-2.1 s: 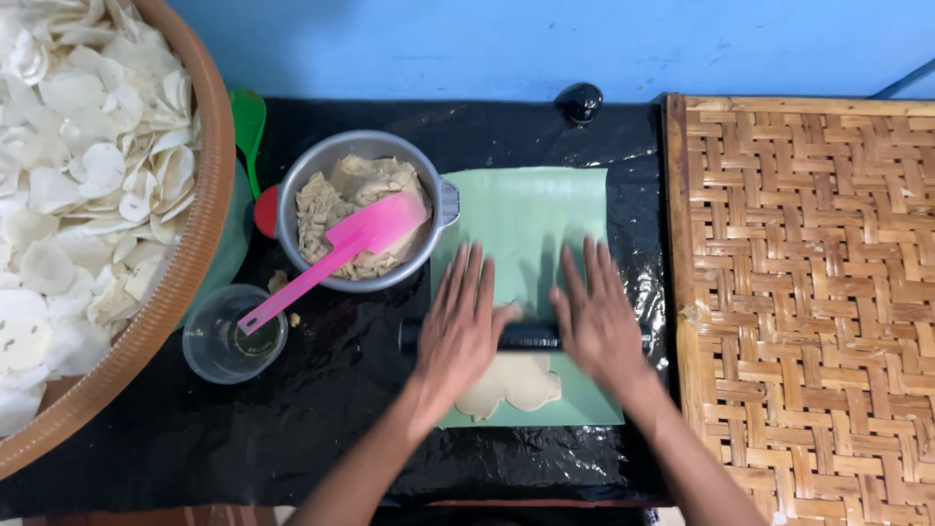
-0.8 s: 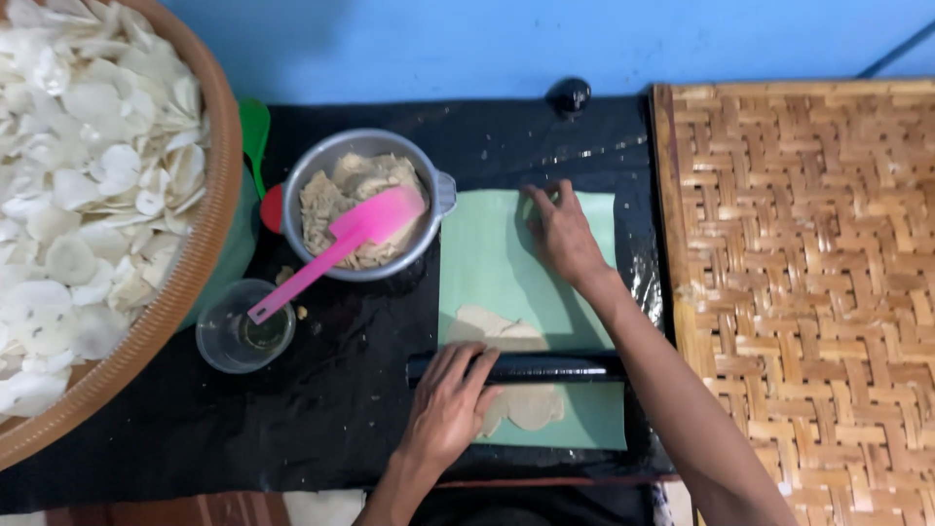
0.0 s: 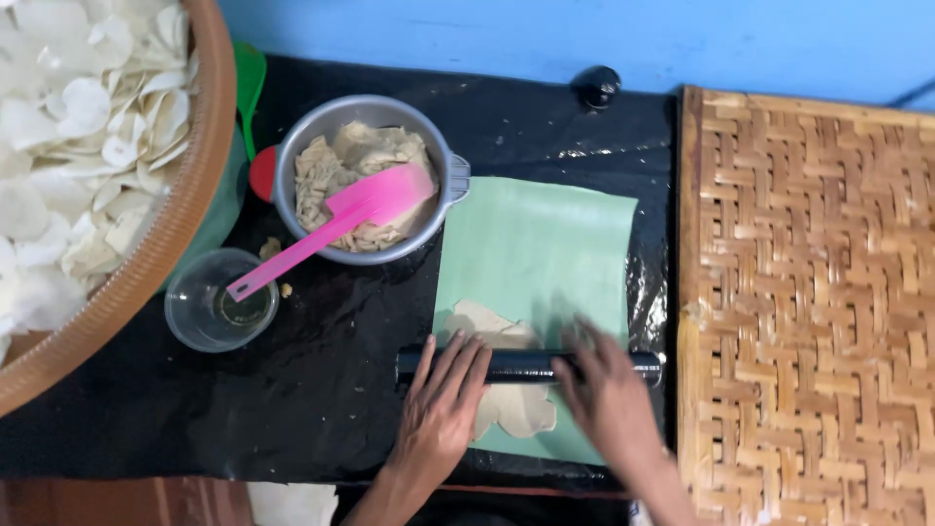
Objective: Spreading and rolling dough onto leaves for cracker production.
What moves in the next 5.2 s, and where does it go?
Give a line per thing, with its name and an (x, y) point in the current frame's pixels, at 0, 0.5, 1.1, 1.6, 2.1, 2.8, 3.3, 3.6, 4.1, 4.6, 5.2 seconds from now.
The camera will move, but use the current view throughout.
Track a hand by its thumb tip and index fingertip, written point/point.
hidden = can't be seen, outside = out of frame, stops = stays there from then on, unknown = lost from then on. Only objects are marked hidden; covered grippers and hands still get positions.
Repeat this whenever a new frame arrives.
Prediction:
black rolling pin: (529, 367) (533, 333) (531, 293) (522, 361) (523, 315) (521, 363) (523, 293) (521, 280) (510, 375) (513, 328) (508, 377)
green leaf sheet: (535, 316) (535, 316) (535, 316) (535, 316) (535, 316) (535, 316) (535, 316) (535, 295) (535, 261) stops
left hand: (485, 390)/(483, 347) (508, 312)/(484, 264) (494, 315)/(489, 268) (484, 386)/(479, 344) (494, 291)/(474, 242) (488, 376)/(470, 322) (502, 248)/(484, 204) (497, 301)/(493, 257) (480, 399)/(481, 352) (498, 295)/(479, 241) (468, 394)/(471, 344)
right hand: (555, 365)/(565, 326) (553, 299)/(563, 257) (564, 225)/(575, 203) (537, 363)/(552, 330) (537, 273)/(552, 227) (538, 365)/(563, 312) (548, 226)/(573, 174) (575, 170)/(585, 156) (540, 360)/(554, 313) (557, 273)/(577, 229) (534, 394)/(562, 340)

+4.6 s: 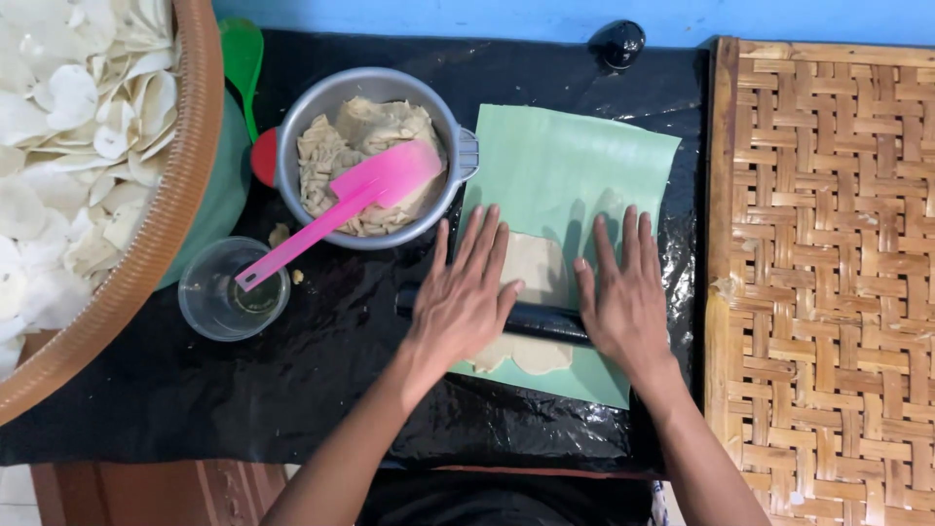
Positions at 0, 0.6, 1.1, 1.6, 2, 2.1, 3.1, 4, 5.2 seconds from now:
black rolling pin: (532, 320) (525, 369) (509, 351) (533, 357) (544, 288) (550, 270) (541, 233) stops
pink spatula: (351, 205) (351, 205) (351, 205) (351, 205) (351, 205) (351, 205) (351, 205) (339, 200) (370, 197)
grey bowl of dough: (367, 158) (367, 158) (367, 158) (367, 158) (367, 158) (367, 158) (367, 158) (357, 159) (333, 181)
left hand: (517, 287)/(498, 230) (484, 386)/(487, 336) (467, 378)/(464, 338) (484, 369)/(490, 335) (519, 260)/(497, 209) (527, 223)/(502, 171) (528, 231)/(507, 189) (334, 225)/(321, 199) (406, 233)/(369, 199)
right hand: (579, 264)/(601, 219) (552, 388)/(582, 333) (581, 414)/(576, 391) (586, 391)/(596, 351) (589, 254)/(602, 209) (597, 215)/(614, 177) (562, 176)/(579, 129) (459, 143)/(470, 116) (406, 229)/(431, 165)

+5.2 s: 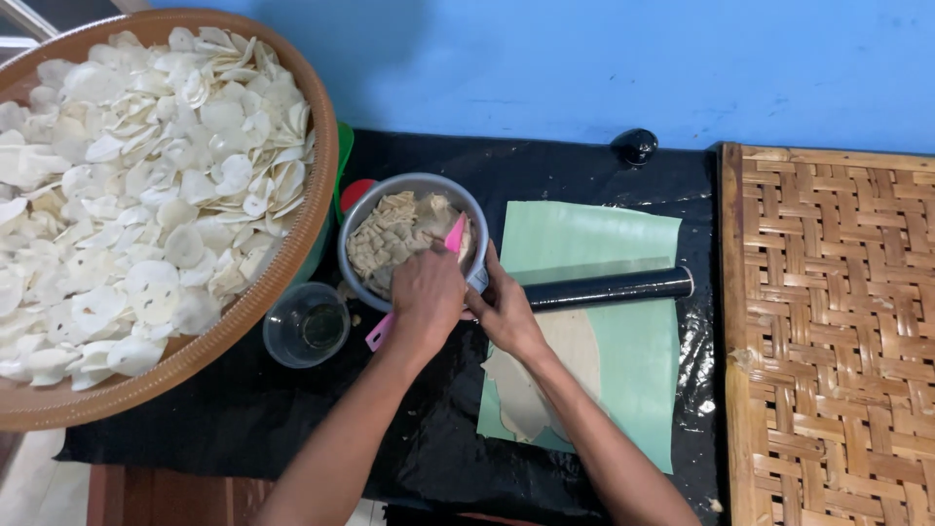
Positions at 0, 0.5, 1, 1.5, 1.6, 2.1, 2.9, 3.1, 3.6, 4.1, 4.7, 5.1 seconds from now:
black rolling pin: (581, 294) (581, 294) (581, 294) (581, 294) (581, 294) (581, 294) (581, 294) (581, 294) (581, 294) (581, 294) (541, 263) (548, 271)
green leaf sheet: (584, 330) (584, 330) (584, 330) (585, 327) (586, 331) (566, 305) (552, 292) stops
pink spatula: (435, 260) (441, 263) (425, 277) (465, 316) (469, 317) (415, 293) (532, 406) (524, 405) (545, 411) (514, 356) (388, 264) (388, 264)
grey bowl of dough: (413, 243) (418, 248) (420, 247) (414, 219) stops
small lump of dough: hidden hidden (476, 244) (509, 273) (512, 273) (429, 236) (593, 384) (594, 377) (594, 373) (586, 374) stops
left hand: (461, 292)/(433, 262) (447, 257)/(435, 273) (434, 263)/(430, 293) (471, 306)/(465, 333) (476, 306)/(477, 320) (420, 285)/(433, 298) (528, 431)/(552, 378) (520, 429)/(541, 383) (553, 436)/(574, 389) (514, 378)/(528, 332) (503, 283)/(502, 253) (522, 298)/(523, 256)
right hand: (462, 288)/(487, 238) (464, 287)/(490, 233) (476, 296)/(502, 247) (634, 478)/(653, 405) (645, 479)/(660, 403) (604, 441)/(647, 384) (593, 426)/(645, 385) (593, 425)/(644, 384) (601, 424)/(645, 388) (601, 425)/(642, 389) (602, 427)/(639, 392) (616, 421)/(639, 392)

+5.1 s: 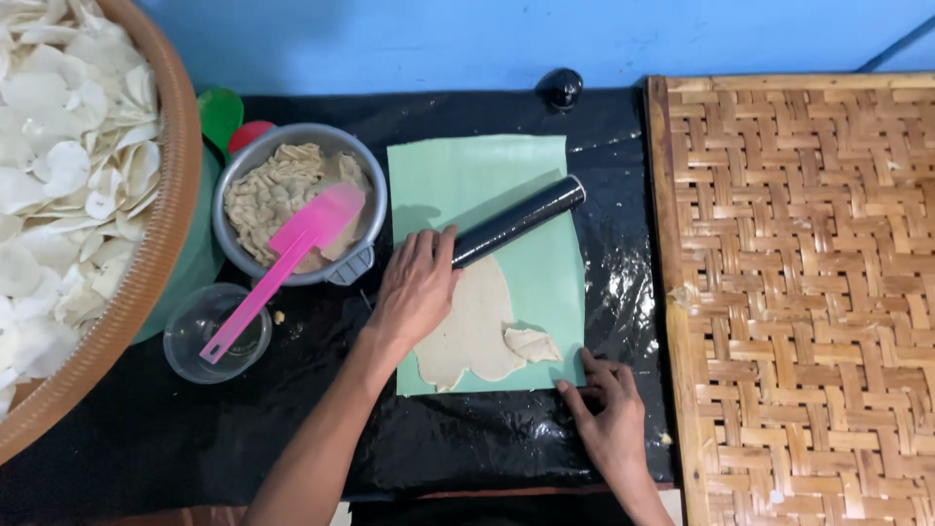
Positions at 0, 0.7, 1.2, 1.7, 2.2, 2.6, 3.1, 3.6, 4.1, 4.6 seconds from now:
black rolling pin: (476, 241) (510, 262) (515, 340) (507, 355) (514, 333) (504, 377) (505, 363) (512, 312) (513, 306) (507, 372)
left hand: (455, 272)/(450, 227) (472, 297)/(466, 250) (469, 357)/(480, 320) (504, 376)/(488, 323) (508, 325)/(483, 273) (493, 403)/(490, 358) (500, 389)/(488, 338) (512, 275)/(485, 227) (517, 326)/(501, 283) (514, 399)/(501, 361)
right hand: (563, 384)/(584, 352) (567, 384)/(583, 351) (607, 328)/(618, 304) (557, 334)/(563, 289) (570, 292)/(589, 250) (548, 395)/(581, 339) (548, 376)/(580, 322) (556, 259)/(577, 221) (595, 232)/(592, 232) (573, 367)/(582, 346)

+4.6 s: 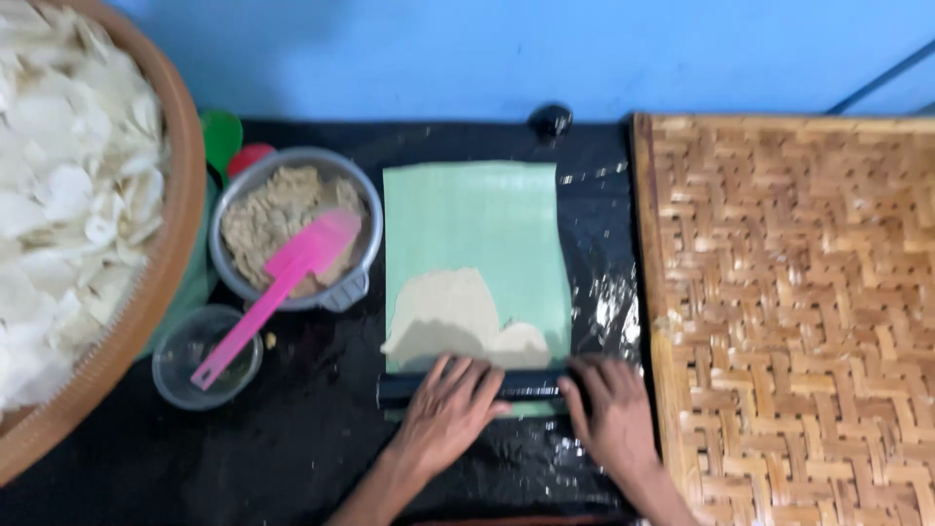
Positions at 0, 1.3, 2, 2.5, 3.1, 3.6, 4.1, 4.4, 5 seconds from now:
black rolling pin: (505, 386) (502, 366) (506, 381) (508, 399) (511, 359) (510, 345) (511, 294) (509, 293) (503, 348)
left hand: (510, 413)/(496, 375) (511, 355)/(482, 307) (509, 396)/(488, 340) (500, 418)/(501, 373) (517, 351)/(488, 298) (500, 345)/(478, 299) (505, 248)/(479, 204) (499, 310)/(484, 273) (489, 372)/(475, 334)
right hand: (566, 379)/(574, 358) (558, 343)/(570, 300) (553, 385)/(578, 334) (560, 415)/(582, 365) (557, 344)/(579, 299) (546, 340)/(560, 297) (553, 232)/(567, 207) (564, 225)/(565, 219) (544, 349)/(558, 312)

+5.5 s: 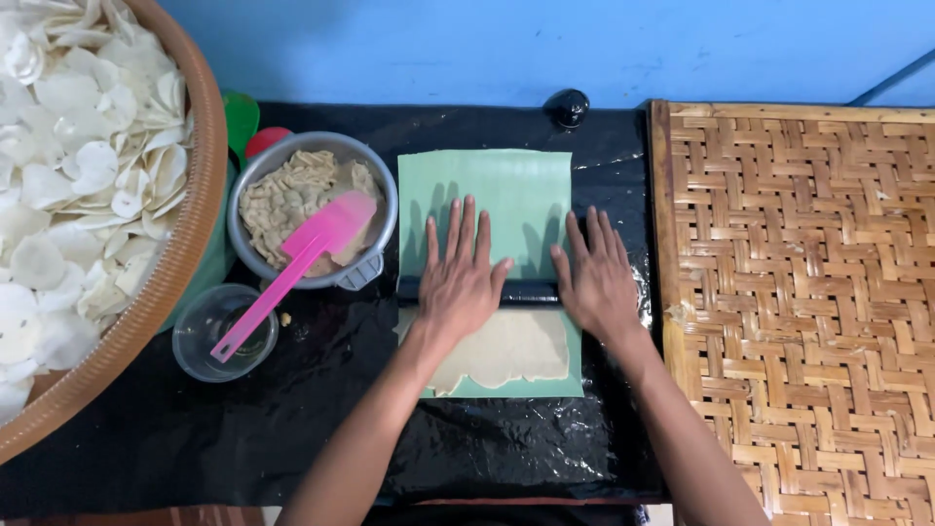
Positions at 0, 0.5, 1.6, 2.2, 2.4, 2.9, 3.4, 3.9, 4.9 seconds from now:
black rolling pin: (517, 294) (522, 363) (417, 296) (430, 332) stops
pink spatula: (302, 262) (302, 262) (302, 262) (301, 269) (297, 277) (311, 250) (332, 247) (353, 243) (335, 242)
left hand: (507, 262)/(481, 215) (481, 396)/(488, 344) (410, 351)/(378, 321) (304, 297)/(292, 269) (296, 290)/(286, 270) (310, 248)/(290, 242) (338, 244)/(337, 255) (358, 240)/(352, 241) (335, 220)/(338, 260)
right hand: (557, 252)/(575, 215) (570, 392)/(586, 348) (600, 397)/(602, 373) (517, 333)/(517, 312) (433, 277)/(440, 253) (386, 232)/(398, 197) (382, 237)/(397, 194) (379, 239)/(389, 201) (384, 241)/(399, 199)

